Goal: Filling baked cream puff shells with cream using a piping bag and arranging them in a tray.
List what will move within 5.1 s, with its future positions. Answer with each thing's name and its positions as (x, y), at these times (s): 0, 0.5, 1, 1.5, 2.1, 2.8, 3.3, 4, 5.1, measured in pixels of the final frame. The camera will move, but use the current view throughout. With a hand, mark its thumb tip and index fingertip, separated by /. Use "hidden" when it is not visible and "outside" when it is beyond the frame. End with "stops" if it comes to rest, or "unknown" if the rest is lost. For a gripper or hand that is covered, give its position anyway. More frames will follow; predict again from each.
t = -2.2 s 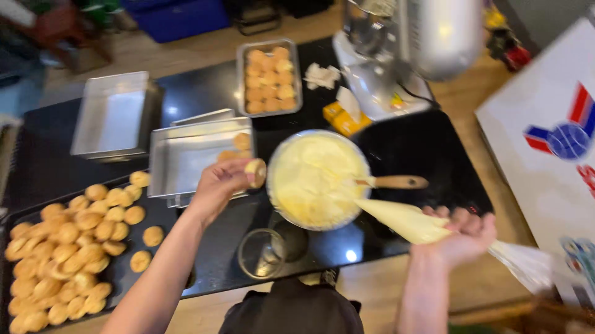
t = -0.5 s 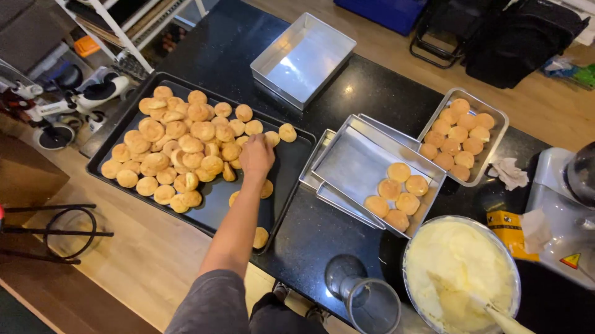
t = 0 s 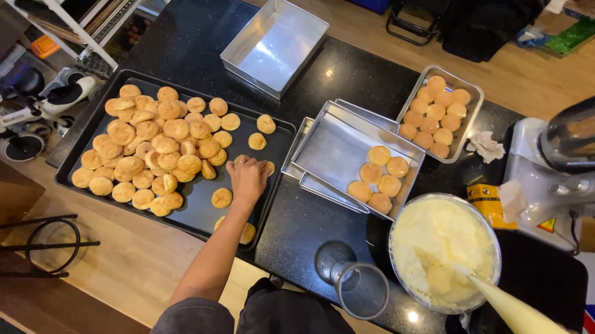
piping bag of cream: hidden (543, 327) outside outside outside outside outside outside outside
golden cream puff: (267, 168) (306, 192) (448, 280) (465, 288) (469, 293) (490, 305) (490, 312) (489, 314) (490, 310)
left hand: (270, 173)/(266, 165) (304, 194)/(301, 183) (436, 277)/(439, 256) (453, 286)/(449, 263) (457, 286)/(453, 263) (474, 302)/(474, 275) outside/(481, 289) outside/(480, 290) (484, 329)/(481, 286)

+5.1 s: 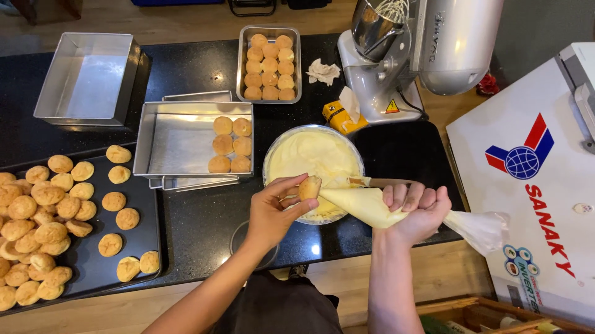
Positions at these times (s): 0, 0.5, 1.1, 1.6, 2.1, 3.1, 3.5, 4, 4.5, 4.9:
piping bag of cream: (383, 207) (380, 216) (389, 216) (396, 226) (396, 224) (396, 226) (389, 224) (386, 228) (376, 220) (361, 155)
golden cream puff: (310, 188) (311, 191) (313, 197) (325, 219) (325, 221) (326, 215) (302, 192) (196, 125) (205, 123) (201, 121)
left hand: (318, 205)/(304, 176) (317, 202)/(309, 182) (313, 213)/(313, 189) (316, 228)/(330, 216) (323, 234)/(329, 214) (327, 227)/(330, 207) (306, 205)/(301, 180) (202, 133)/(197, 118) (205, 132)/(200, 118) (312, 163)/(305, 115)
right hand: (442, 187)/(422, 216) (437, 203)/(413, 223) (446, 208)/(419, 227) (450, 222)/(423, 238) (451, 219)/(424, 235) (449, 219)/(427, 237) (435, 214)/(412, 229) (431, 215)/(409, 233) (420, 205)/(400, 224) (341, 161)/(343, 154)

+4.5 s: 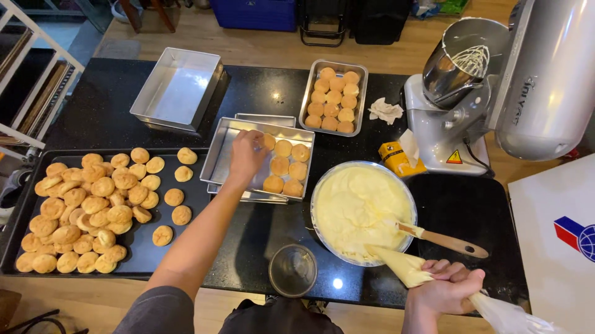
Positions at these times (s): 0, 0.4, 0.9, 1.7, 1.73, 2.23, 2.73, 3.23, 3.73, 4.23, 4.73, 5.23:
piping bag of cream: (423, 276) (417, 203) (396, 185) (398, 224) (397, 224) (407, 245) (415, 259) (446, 301) (410, 238) (426, 242) (432, 244) (433, 244)
golden cream puff: (183, 173) (183, 173) (183, 173) (183, 173) (183, 173) (183, 173) (188, 171) (185, 171) (325, 207) (342, 209) (347, 211) (350, 210)
left hand: (265, 150)/(263, 136) (370, 206)/(372, 158) (440, 173)/(431, 172) (421, 200)/(425, 183) (406, 200)/(410, 166) (175, 192)/(174, 188) (185, 173)/(186, 169) (181, 174)/(178, 168) (315, 209)/(315, 189) (342, 226)/(336, 197) (348, 227)/(342, 198) (351, 227)/(345, 196)
right hand: (477, 272)/(450, 287) (394, 205)/(398, 199) (397, 189)/(379, 194) unknown

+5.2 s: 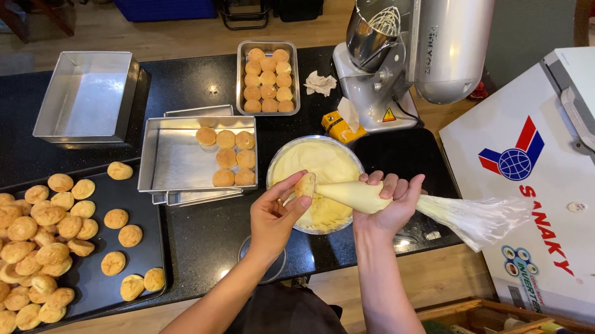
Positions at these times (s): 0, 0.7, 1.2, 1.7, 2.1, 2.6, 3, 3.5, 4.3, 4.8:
piping bag of cream: (385, 197) (383, 190) (386, 192) (385, 194) (385, 197) (387, 199) (386, 199) (389, 204) (402, 218) (421, 247)
golden cream puff: (306, 186) (310, 183) (313, 184) (315, 185) (315, 186) (319, 187) (320, 187) (316, 187) (315, 196) (308, 202)
left hand: (310, 201)/(298, 173) (315, 199)/(303, 171) (318, 200)/(305, 172) (323, 206)/(309, 173) (321, 206)/(308, 174) (307, 194)/(310, 174) (312, 197)/(311, 176) (325, 203)/(310, 177) (321, 213)/(310, 187) (313, 222)/(302, 188)
right hand: (424, 176)/(396, 206) (421, 168)/(398, 196) (420, 168)/(399, 197) (418, 172)/(399, 197) (412, 173)/(397, 199) (414, 177)/(399, 202) (413, 178)/(398, 201) (418, 188)/(401, 210) (438, 206)/(406, 219) (455, 240)/(427, 249)

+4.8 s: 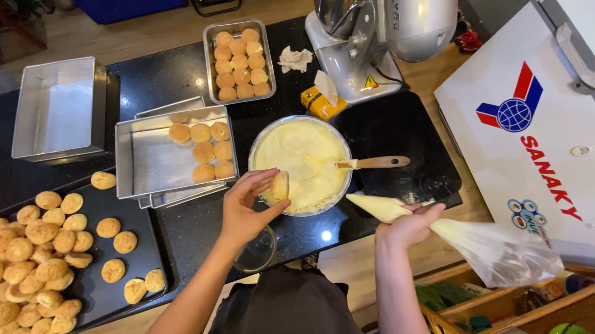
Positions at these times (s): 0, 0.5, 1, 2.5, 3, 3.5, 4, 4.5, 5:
piping bag of cream: (409, 214) (378, 199) (375, 196) (374, 194) (373, 185) (374, 186) (382, 189) (378, 191) (385, 194)
golden cream puff: (280, 186) (290, 188) (293, 189) (296, 191) (301, 181) (302, 184) stops
left hand: (291, 205)/(275, 172) (302, 208)/(284, 175) (303, 207)/(289, 176) (298, 203)/(288, 175) (300, 185)/(295, 169) (300, 183)/(299, 172) (298, 183)/(297, 174) stops
right hand: (442, 203)/(415, 216) (413, 176)/(387, 204) (405, 168)/(385, 197) (402, 162)/(386, 194) (402, 161)/(385, 185) (404, 164)/(388, 187) (413, 166)/(397, 190) (406, 165)/(390, 193) (410, 170)/(396, 196)

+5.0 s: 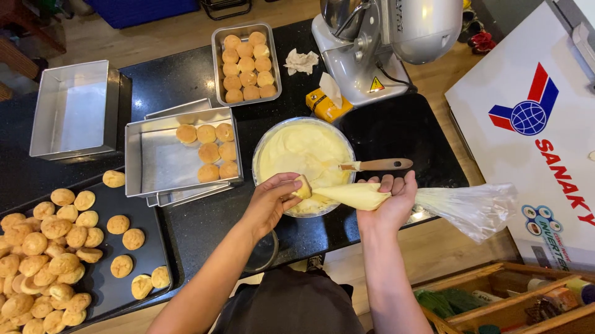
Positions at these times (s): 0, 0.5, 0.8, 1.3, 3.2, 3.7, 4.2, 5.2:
piping bag of cream: (386, 197) (389, 194) (387, 191) (384, 190) hidden hidden (341, 164) (332, 178)
golden cream puff: (302, 186) (292, 185) (263, 178) (184, 153) (189, 151) stops
golden cream puff: (87, 219) (87, 219) (87, 219) (87, 219) (87, 219) (118, 209) (117, 213) (252, 187)
left hand: (299, 185)/(297, 177) (287, 194)/(286, 178) (254, 188)/(257, 169) (177, 142)/(175, 153) (94, 233)/(80, 226) (119, 215)/(105, 208) (110, 216)/(114, 219) (243, 190)/(243, 174)

